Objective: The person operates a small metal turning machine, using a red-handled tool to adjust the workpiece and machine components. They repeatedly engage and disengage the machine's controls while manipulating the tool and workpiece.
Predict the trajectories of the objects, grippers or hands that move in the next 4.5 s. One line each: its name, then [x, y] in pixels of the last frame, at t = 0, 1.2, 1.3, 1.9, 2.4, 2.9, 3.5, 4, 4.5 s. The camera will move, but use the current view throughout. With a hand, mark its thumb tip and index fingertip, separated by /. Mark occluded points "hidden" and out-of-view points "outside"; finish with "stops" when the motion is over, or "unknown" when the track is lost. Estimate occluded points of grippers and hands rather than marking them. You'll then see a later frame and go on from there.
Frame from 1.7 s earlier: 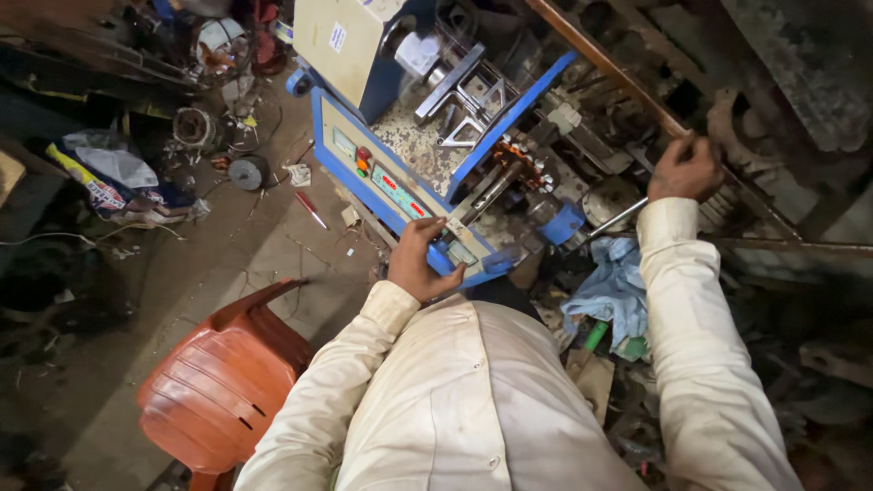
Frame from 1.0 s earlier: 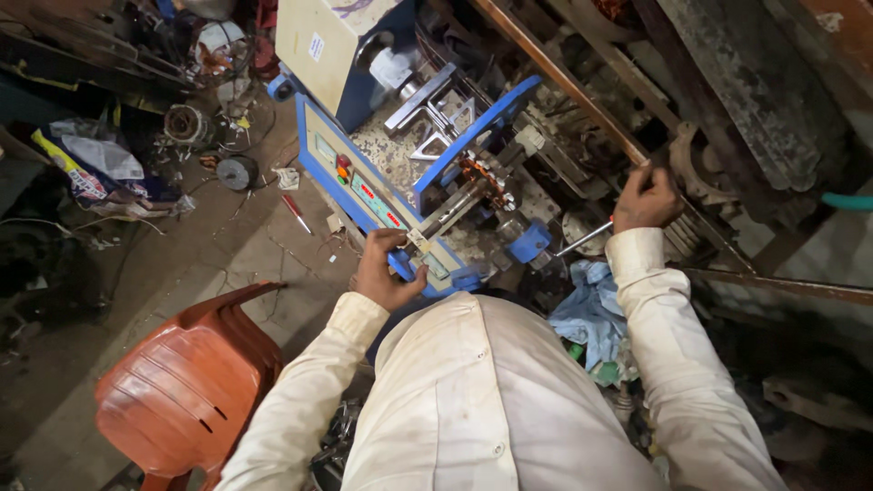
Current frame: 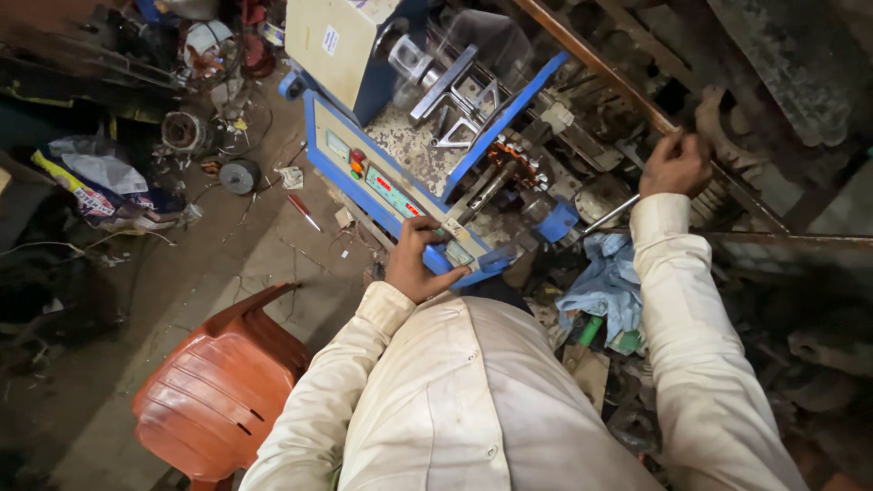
left hand: [464, 272]/[438, 236] [464, 265]/[439, 233] [464, 265]/[438, 234] [465, 268]/[441, 235] outside/[505, 432] outside/[557, 485] [495, 277]/[503, 234] [470, 255]/[471, 244] [469, 251]/[471, 242]

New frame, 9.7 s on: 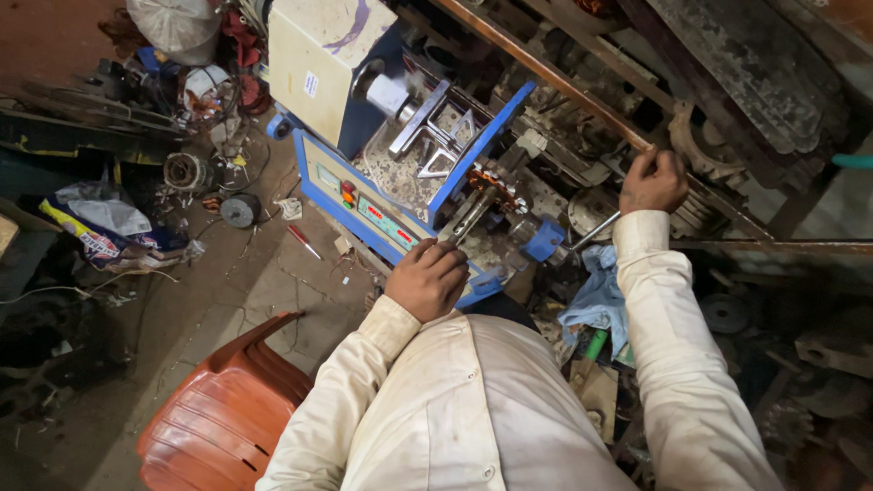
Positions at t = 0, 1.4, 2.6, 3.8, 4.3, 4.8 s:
red-handled metal lever: [597, 229] [600, 231] [602, 230] [610, 223] stops
left hand: [464, 278]/[465, 269] [465, 278]/[465, 269] [462, 278]/[465, 267] [365, 183]/[370, 185] [383, 161]/[354, 141] [418, 204]/[434, 175]

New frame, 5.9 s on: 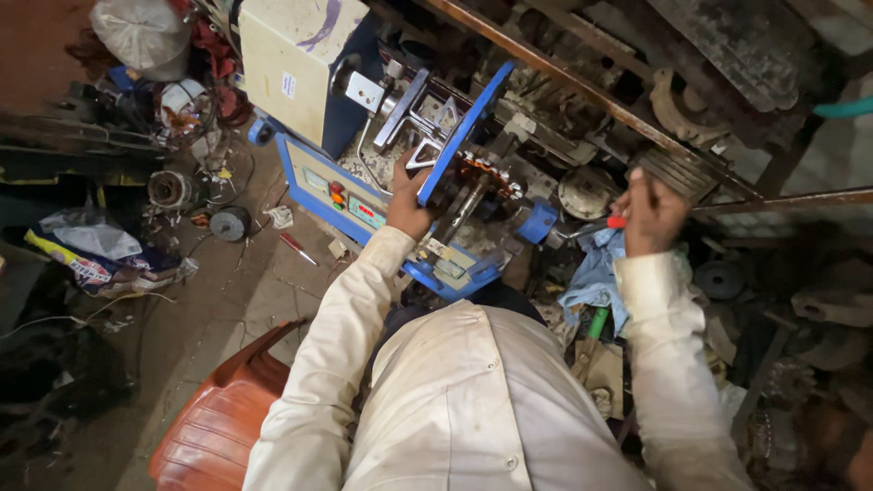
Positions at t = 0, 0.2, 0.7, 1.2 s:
red-handled metal lever: [603, 225] [587, 254] stops
left hand: [441, 205]/[443, 169] [436, 200]/[443, 170] [422, 211]/[443, 175] [426, 210]/[441, 170]
right hand: [638, 172]/[625, 187] [603, 210]/[604, 227] [499, 194]/[503, 161] [490, 170]/[482, 149]

